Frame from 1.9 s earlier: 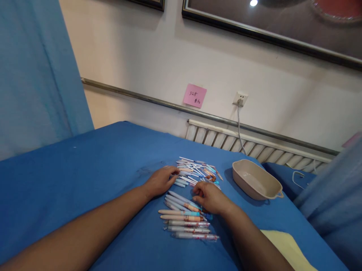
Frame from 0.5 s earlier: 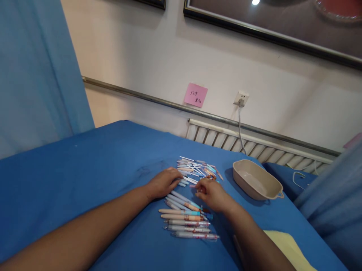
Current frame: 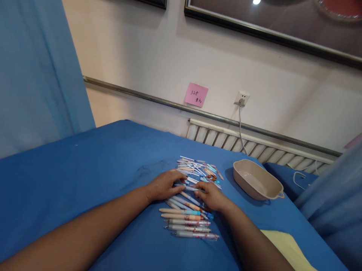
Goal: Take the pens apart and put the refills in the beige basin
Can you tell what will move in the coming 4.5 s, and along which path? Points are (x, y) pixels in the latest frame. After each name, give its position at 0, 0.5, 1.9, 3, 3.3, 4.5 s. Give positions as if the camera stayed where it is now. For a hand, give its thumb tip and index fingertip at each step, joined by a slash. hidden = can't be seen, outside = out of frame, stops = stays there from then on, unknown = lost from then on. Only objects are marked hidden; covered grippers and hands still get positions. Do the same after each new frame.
peach pen with orange print: (191, 199) (191, 199) (191, 199) (191, 199) (183, 194) (190, 185)
light blue pen: (187, 187) (188, 185) (184, 181) hidden hidden hidden
left hand: (184, 187)/(187, 183) (184, 181)/(188, 179) (179, 175)/(182, 169) (178, 179)/(182, 174) (177, 178)/(183, 174) (183, 180)/(187, 177)
right hand: (196, 193)/(192, 192) (194, 190)/(193, 191) (205, 185)/(202, 184) (203, 189)/(203, 185) (195, 201)/(193, 198) (197, 188)/(196, 188)

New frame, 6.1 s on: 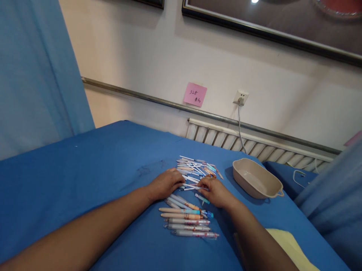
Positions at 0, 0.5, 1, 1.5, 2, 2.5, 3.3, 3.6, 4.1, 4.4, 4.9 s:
light blue pen: (184, 202) (183, 201) (182, 198) (189, 182) (189, 179) (189, 179) (181, 176) hidden hidden hidden hidden
pale pinkish-grey pen: hidden hidden hidden (187, 201) (187, 201) (187, 201) (187, 201) (187, 201) (185, 198) (189, 186) (190, 184)
left hand: (184, 185)/(184, 187) (182, 180)/(185, 178) (181, 179)/(185, 179) (184, 183)/(187, 180) (184, 180)/(188, 176) (182, 176)/(185, 177) (176, 171)/(178, 168) (179, 177)/(181, 175) (179, 180)/(183, 178) (185, 187)/(186, 184) (185, 182)/(188, 178)
right hand: (200, 191)/(199, 190) (195, 202)/(194, 198) (192, 202)/(189, 203) (193, 185)/(196, 188) (195, 185)/(197, 186) (198, 182)/(200, 184) (207, 184)/(208, 186) (204, 183)/(204, 183) (194, 205)/(190, 202) (192, 192)/(193, 190) (193, 188)/(195, 188)

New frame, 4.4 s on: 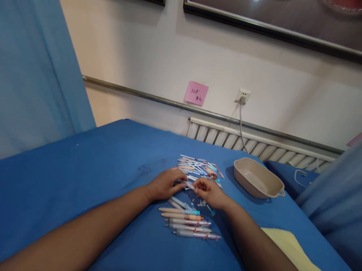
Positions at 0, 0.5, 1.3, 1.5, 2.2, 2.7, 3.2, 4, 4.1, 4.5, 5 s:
light blue pen: (180, 202) (180, 202) (180, 202) (180, 202) (180, 202) (180, 202) (181, 202) (192, 186) (192, 187) (197, 185) (196, 177)
pale pinkish-grey pen: (189, 185) (191, 183) (191, 183) (191, 181) (183, 176) hidden hidden hidden hidden hidden hidden
left hand: (185, 185)/(187, 183) (186, 181)/(189, 177) (186, 183)/(192, 177) (181, 178)/(186, 175) (174, 170)/(177, 169) (181, 178)/(183, 177) (182, 188)/(187, 186) (186, 183)/(189, 183) (187, 183)/(190, 180) (188, 184)/(194, 174) (183, 175)/(186, 172)
right hand: (193, 191)/(193, 189) (194, 187)/(196, 187) (195, 187)/(196, 188) (199, 186)/(200, 187) (206, 186)/(207, 187) (201, 187)/(200, 186) (191, 206)/(187, 204) (195, 188)/(195, 188) (196, 189)/(195, 188) (198, 187)/(197, 187) (203, 186)/(202, 185)

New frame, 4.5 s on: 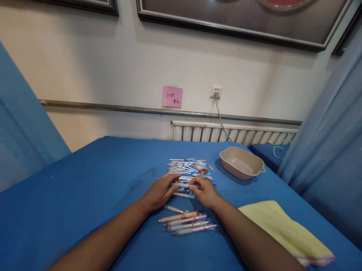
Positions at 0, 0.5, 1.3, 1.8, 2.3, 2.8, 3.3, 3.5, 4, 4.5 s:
peach pen with teal end: (184, 196) (184, 196) (184, 196) (184, 196) (182, 195) (188, 185) (187, 185) (188, 184) (186, 181) hidden
left hand: (178, 187)/(183, 177) (173, 180)/(175, 177) (180, 185)/(181, 179) (182, 187)/(184, 185) (178, 187)/(181, 183) (181, 187)/(182, 185) (181, 187)/(183, 178) (179, 184)/(183, 181) (175, 181)/(180, 180) (165, 175)/(168, 174)
right hand: (190, 187)/(189, 187) (194, 185)/(193, 185) (191, 187)/(190, 185) (201, 182)/(200, 181) (189, 196)/(185, 193) (191, 185)/(190, 186) (191, 186)/(190, 186) (191, 185)/(191, 185) (197, 181)/(196, 180) (201, 182)/(200, 182)

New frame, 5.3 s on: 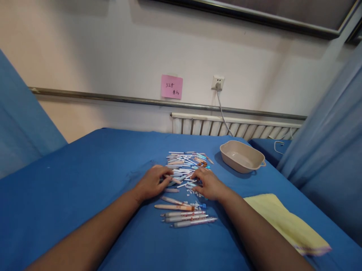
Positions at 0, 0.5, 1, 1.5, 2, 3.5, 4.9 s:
pale grey pen: (174, 201) (174, 201) (174, 201) (174, 201) (177, 202) (177, 187) (179, 185)
left hand: (172, 178)/(173, 176) (178, 195)/(180, 184) (177, 191)/(178, 186) (179, 177)/(180, 176) (178, 205)/(179, 195) (176, 184)/(178, 180) (175, 184)/(178, 178)
right hand: (194, 190)/(192, 180) (191, 187)/(189, 179) (187, 185)/(186, 178) (186, 175)/(186, 170) (187, 185)/(185, 182) (184, 188)/(183, 191) (186, 186)/(186, 188)

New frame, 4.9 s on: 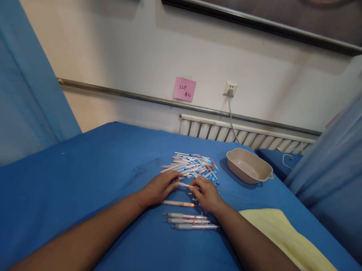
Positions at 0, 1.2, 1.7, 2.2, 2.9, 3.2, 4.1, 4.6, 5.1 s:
peach pen with orange end: (178, 204) (178, 204) (178, 204) (178, 204) (185, 191) (186, 186) (182, 182) (179, 183) hidden
pale grey pen: (185, 185) (161, 172) (158, 171) (162, 179) (169, 190) (172, 196) (172, 196) (172, 196) hidden
thin white pen refill: hidden (179, 179) (179, 179) (182, 187) (182, 182) hidden hidden hidden hidden
left hand: (180, 183)/(183, 178) (161, 165)/(162, 163) (160, 164)/(159, 165) (174, 184)/(176, 184) (178, 184)/(180, 181) (181, 186)/(182, 186) (175, 177)/(178, 177) (173, 180)/(174, 179) (184, 191)/(184, 191)
right hand: (191, 187)/(190, 189) (199, 184)/(200, 185) (198, 185)/(198, 185) (197, 186)/(196, 182) (188, 195)/(186, 195) (189, 190)/(188, 192) (193, 188)/(192, 189) (196, 187)/(194, 187) (189, 193)/(186, 188)

